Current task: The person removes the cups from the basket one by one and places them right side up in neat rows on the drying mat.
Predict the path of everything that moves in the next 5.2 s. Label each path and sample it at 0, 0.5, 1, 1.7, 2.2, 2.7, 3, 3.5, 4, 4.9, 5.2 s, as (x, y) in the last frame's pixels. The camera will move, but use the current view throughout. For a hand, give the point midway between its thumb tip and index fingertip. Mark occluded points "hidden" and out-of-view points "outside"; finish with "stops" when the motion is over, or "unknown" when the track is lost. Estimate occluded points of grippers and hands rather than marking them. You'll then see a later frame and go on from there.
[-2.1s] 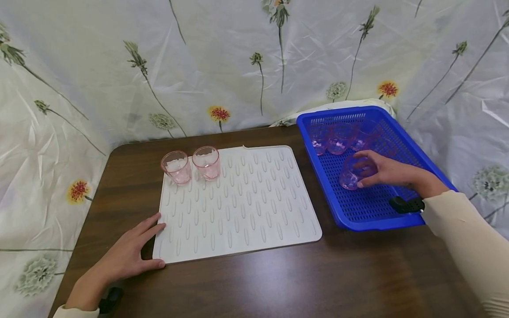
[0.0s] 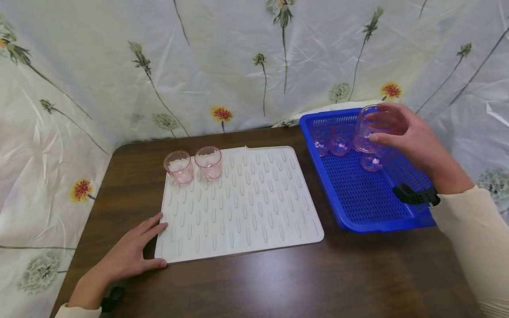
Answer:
pink transparent cup: (374, 129) (328, 124) (282, 128) (249, 139) (243, 149) (239, 155) (238, 156) (237, 159) stops
right hand: (377, 123) (330, 118) (287, 125) (257, 135) (250, 146) (247, 152) (246, 153) (245, 156) stops

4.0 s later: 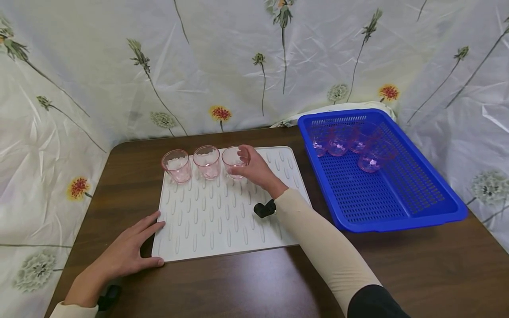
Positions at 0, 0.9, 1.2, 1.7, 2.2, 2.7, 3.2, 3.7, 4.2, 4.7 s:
right hand: (244, 158) (244, 158) (245, 158) (248, 153) (258, 148) (265, 155) (265, 160) (271, 164) (307, 142) (347, 130)

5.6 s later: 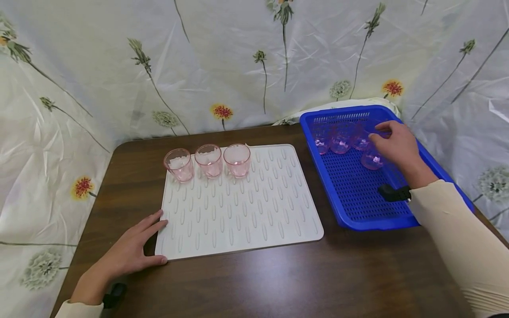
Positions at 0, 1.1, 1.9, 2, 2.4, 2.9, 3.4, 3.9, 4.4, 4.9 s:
pink transparent cup: (374, 157) (374, 154) (359, 157) (359, 156) (358, 156) (357, 156) (358, 156) (363, 149) (368, 139) (370, 136)
right hand: (380, 131) (385, 139) (366, 149) (366, 149) (365, 150) (364, 150) (364, 150) (367, 142) (376, 135) (377, 130)

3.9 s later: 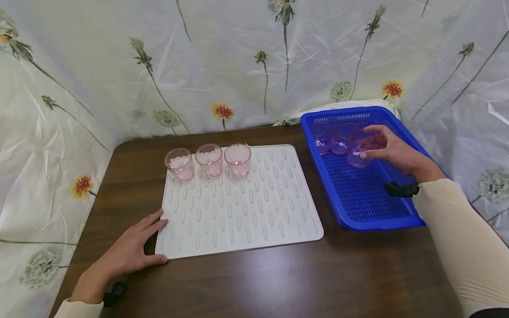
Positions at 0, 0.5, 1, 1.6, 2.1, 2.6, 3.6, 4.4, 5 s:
pink transparent cup: (365, 148) (369, 138) (371, 135) (352, 124) (307, 125) (290, 131) (273, 146) (271, 151) (268, 157)
right hand: (367, 143) (376, 135) (377, 130) (354, 120) (313, 123) (297, 128) (281, 142) (279, 147) (276, 154)

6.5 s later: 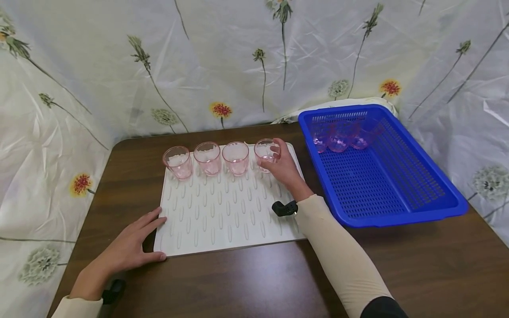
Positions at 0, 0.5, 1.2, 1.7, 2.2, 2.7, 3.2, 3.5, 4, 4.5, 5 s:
right hand: (275, 149) (275, 149) (276, 149) (275, 149) (276, 149) (279, 143) (276, 137) (274, 139) (275, 142) (303, 137) (335, 128)

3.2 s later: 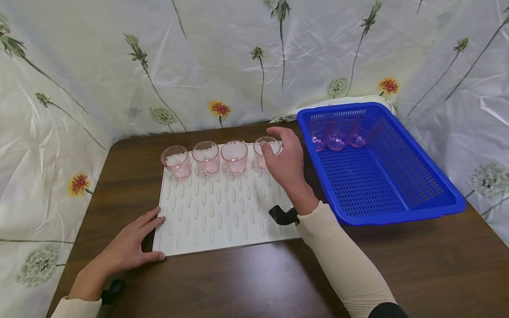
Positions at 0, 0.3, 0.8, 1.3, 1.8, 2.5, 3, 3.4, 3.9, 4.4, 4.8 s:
right hand: (275, 136) (273, 138) (273, 140) (302, 136) (333, 126) (366, 116) (376, 120) (380, 127) stops

